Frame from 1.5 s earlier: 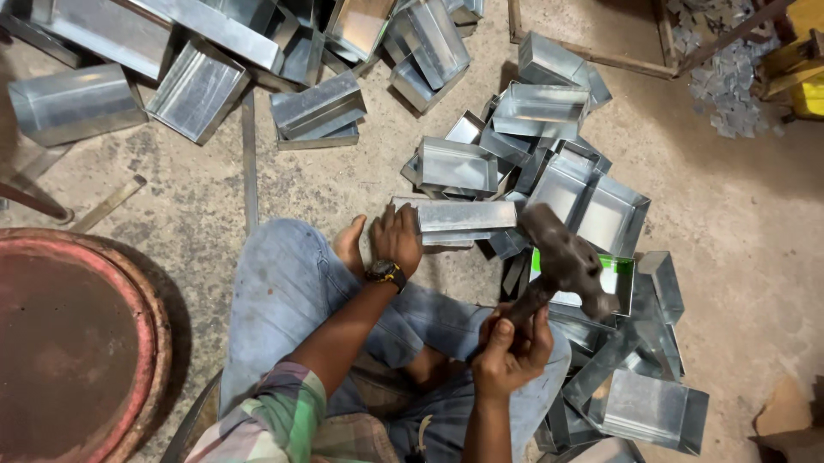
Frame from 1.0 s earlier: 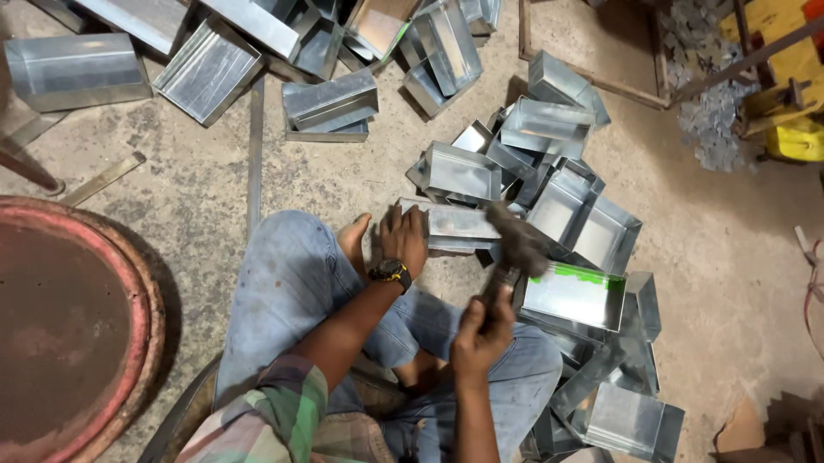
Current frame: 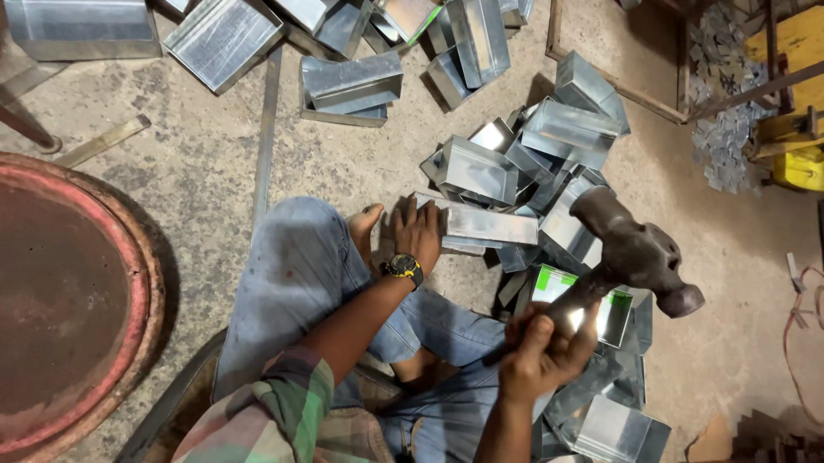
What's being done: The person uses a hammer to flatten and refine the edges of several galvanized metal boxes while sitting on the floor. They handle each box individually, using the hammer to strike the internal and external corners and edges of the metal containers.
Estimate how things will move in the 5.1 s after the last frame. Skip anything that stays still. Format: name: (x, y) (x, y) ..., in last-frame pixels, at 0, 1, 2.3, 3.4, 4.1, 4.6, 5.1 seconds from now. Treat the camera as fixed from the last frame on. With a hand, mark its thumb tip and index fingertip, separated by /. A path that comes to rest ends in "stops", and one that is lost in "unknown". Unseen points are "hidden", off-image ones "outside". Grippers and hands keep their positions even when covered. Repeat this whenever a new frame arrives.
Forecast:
ball-peen hammer: (618, 264) (481, 244) (593, 253) (544, 290) (591, 283) (534, 218) (533, 227)
galvanized metal box: (489, 228) (489, 221) (475, 211) (450, 215) (486, 217) (487, 227) (488, 218)
left hand: (431, 224)/(431, 201) (427, 217)/(430, 196) (473, 201)/(482, 192) (423, 218)/(410, 152) (447, 223)/(446, 191) (455, 224)/(454, 202) (454, 220)/(455, 202)
right hand: (532, 314)/(568, 295) (471, 294)/(491, 273) (551, 303)/(578, 285) (520, 323)/(536, 311) (570, 326)/(606, 294) (530, 251)/(553, 210) (521, 271)/(545, 237)

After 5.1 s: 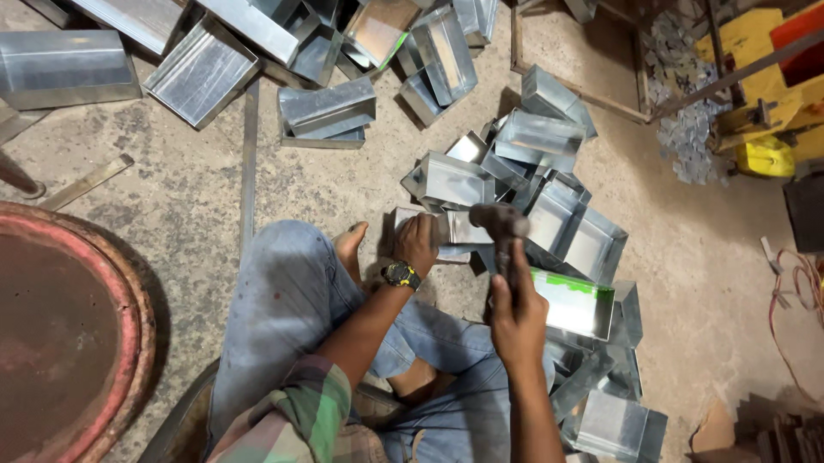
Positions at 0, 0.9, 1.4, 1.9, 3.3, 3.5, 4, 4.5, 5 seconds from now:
ball-peen hammer: (501, 237) (478, 252) (485, 260) (532, 280) (475, 295) (471, 301) (459, 315) (469, 302) (497, 288)
galvanized metal box: (463, 231) (465, 230) (466, 234) (426, 236) hidden hidden hidden hidden hidden
metal box with green stripe: (570, 305) (570, 305) (570, 305) (570, 305) (570, 305) (570, 305) (559, 307) (474, 244) (458, 231)
left hand: (431, 237)/(430, 219) (432, 241)/(429, 219) (428, 241)/(426, 219) (435, 229)/(437, 218) (443, 86)/(435, 87) (471, 199)/(466, 185) (523, 273)/(529, 270) (424, 217)/(426, 215) (456, 230)/(442, 189)
right hand: (494, 280)/(514, 245) (484, 288)/(505, 256) (479, 299)/(504, 266) (514, 309)/(544, 289) (462, 306)/(480, 291) (457, 312)/(479, 297) (452, 307)/(469, 294) (455, 309)/(477, 295) (490, 307)/(506, 288)

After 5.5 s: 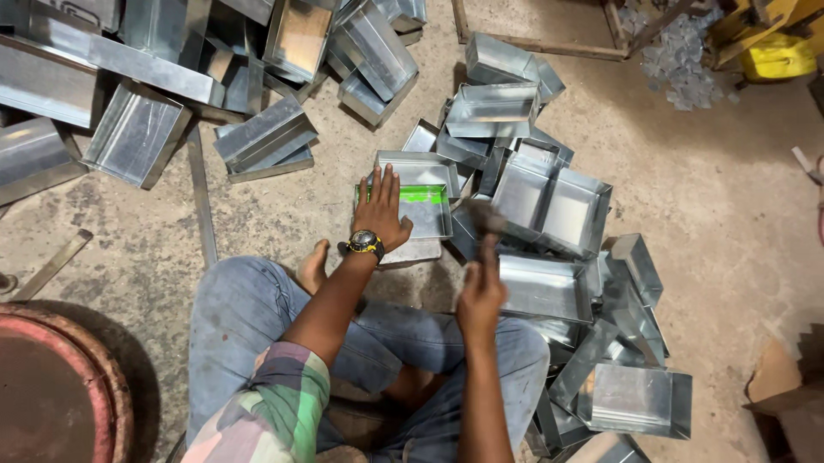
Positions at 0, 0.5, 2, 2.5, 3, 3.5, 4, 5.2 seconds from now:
ball-peen hammer: (487, 231) (482, 235) (488, 250) (458, 247) (474, 237) (485, 232) (482, 243) (512, 223)
metal box with green stripe: (406, 212) (406, 228) (401, 213) (400, 216) (402, 216) (399, 234) (404, 233) (400, 220)
left hand: (405, 220)/(392, 174) (401, 241)/(392, 189) (412, 226)/(392, 182) (414, 230)/(393, 176) (416, 233)/(393, 179) (414, 251)/(394, 196) (404, 237)/(398, 205) (400, 227)/(401, 203)
right hand: (475, 266)/(494, 235) (473, 267)/(492, 239) (478, 276)/(490, 264) (457, 272)/(470, 254) (466, 267)/(475, 256) (472, 266)/(476, 252) (472, 261)/(481, 251) (493, 244)/(501, 237)

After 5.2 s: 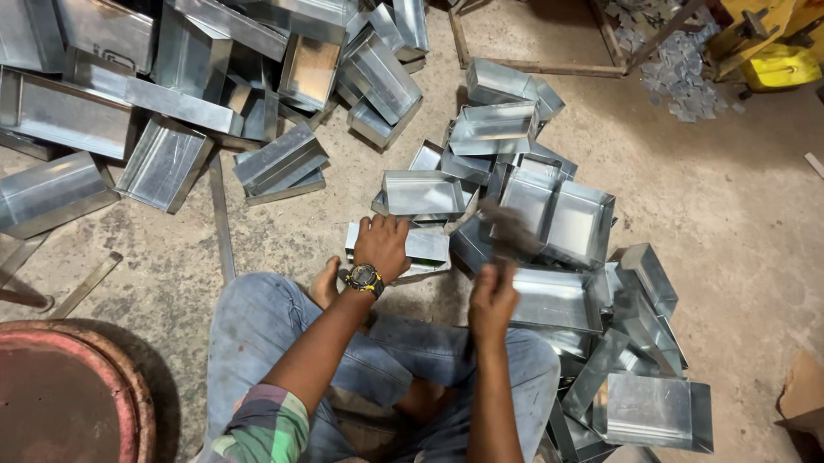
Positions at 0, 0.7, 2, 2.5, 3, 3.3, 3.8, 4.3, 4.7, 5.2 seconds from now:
ball-peen hammer: (506, 244) (472, 250) (503, 248) (457, 254) (461, 262) (428, 226) (397, 258) (453, 257) (470, 251) (531, 270)
metal box with green stripe: (399, 246) (397, 248) (400, 258) (393, 248) (416, 252) (418, 251) (433, 246) (421, 254) (413, 257) (408, 251)
left hand: (400, 252)/(401, 229) (399, 250)/(396, 231) (405, 250)/(405, 235) (404, 247)/(405, 233) (368, 265)/(358, 235) (377, 264)/(372, 243) (382, 250)/(376, 243) (394, 248)/(392, 229) (422, 248)/(423, 239) (404, 248)/(407, 236)
right hand: (488, 266)/(497, 258) (462, 279)/(467, 266) (489, 281)/(490, 272) (453, 286)/(451, 286) (448, 298)/(453, 273) (404, 260)/(411, 238) (405, 282)/(418, 262) (449, 294)/(459, 272) (473, 279)/(484, 262) (521, 304)/(525, 281)

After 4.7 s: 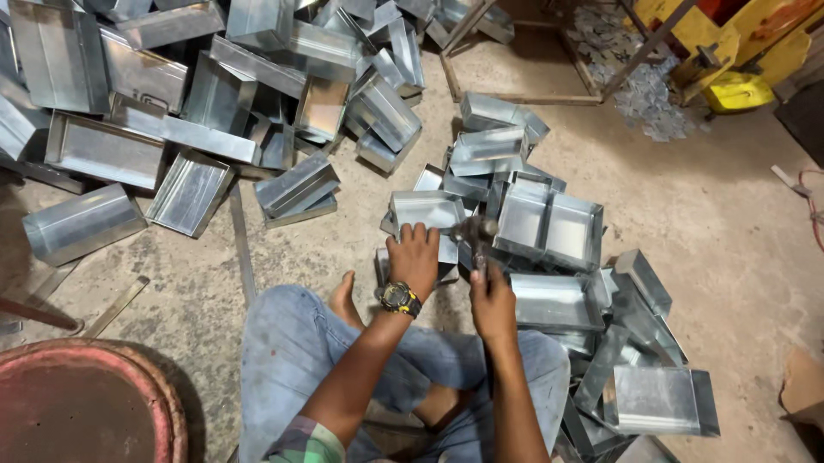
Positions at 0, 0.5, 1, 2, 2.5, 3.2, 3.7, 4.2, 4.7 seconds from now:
ball-peen hammer: (476, 242) (533, 254) (474, 243) (516, 252) (468, 262) (485, 260) (432, 231) (421, 243) (440, 244)
metal box with green stripe: (422, 252) (416, 249) (405, 253) (402, 251) (404, 253) (427, 249) (421, 250) (426, 244) (410, 241)
left hand: (430, 243)/(431, 235) (412, 246)/(415, 235) (412, 247)/(414, 235) (408, 246)/(410, 234) (410, 249)/(412, 234) (414, 245)/(417, 228) (385, 263)/(380, 245) (385, 261)/(380, 243) (383, 238)/(384, 217)
right hand: (481, 267)/(490, 252) (526, 284)/(529, 266) (481, 267)/(488, 256) (499, 287)/(497, 268) (464, 286)/(467, 277) (478, 286)/(475, 283) (417, 261)/(426, 237) (416, 276)/(430, 251) (439, 281)/(457, 250)

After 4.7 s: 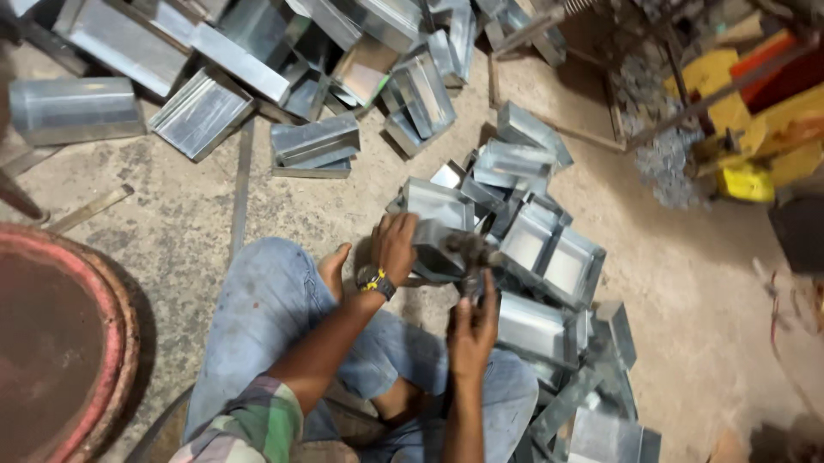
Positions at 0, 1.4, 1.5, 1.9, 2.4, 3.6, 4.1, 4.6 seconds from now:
ball-peen hammer: (472, 262) (500, 300) (497, 296) (498, 297) (479, 292) (471, 301) (486, 287) (497, 276)
metal box with green stripe: (435, 250) (413, 263) (415, 214) hidden hidden hidden hidden hidden
galvanized metal box: (438, 205) (438, 205) (438, 205) (438, 205) (438, 205) (442, 213) (426, 249) (428, 244)
left hand: (409, 240)/(415, 220) (402, 217)/(385, 220) (385, 165)/(380, 174) outside (402, 212)/(388, 213) (435, 220)/(432, 220) (443, 254)/(432, 223) (439, 238)/(433, 204)
right hand: (463, 298)/(487, 272) (489, 302)/(504, 293) (488, 301)/(502, 293) (489, 301)/(498, 292) (475, 298)/(487, 291) (466, 313)/(475, 304) (477, 305)/(493, 289) (484, 300)/(504, 283)

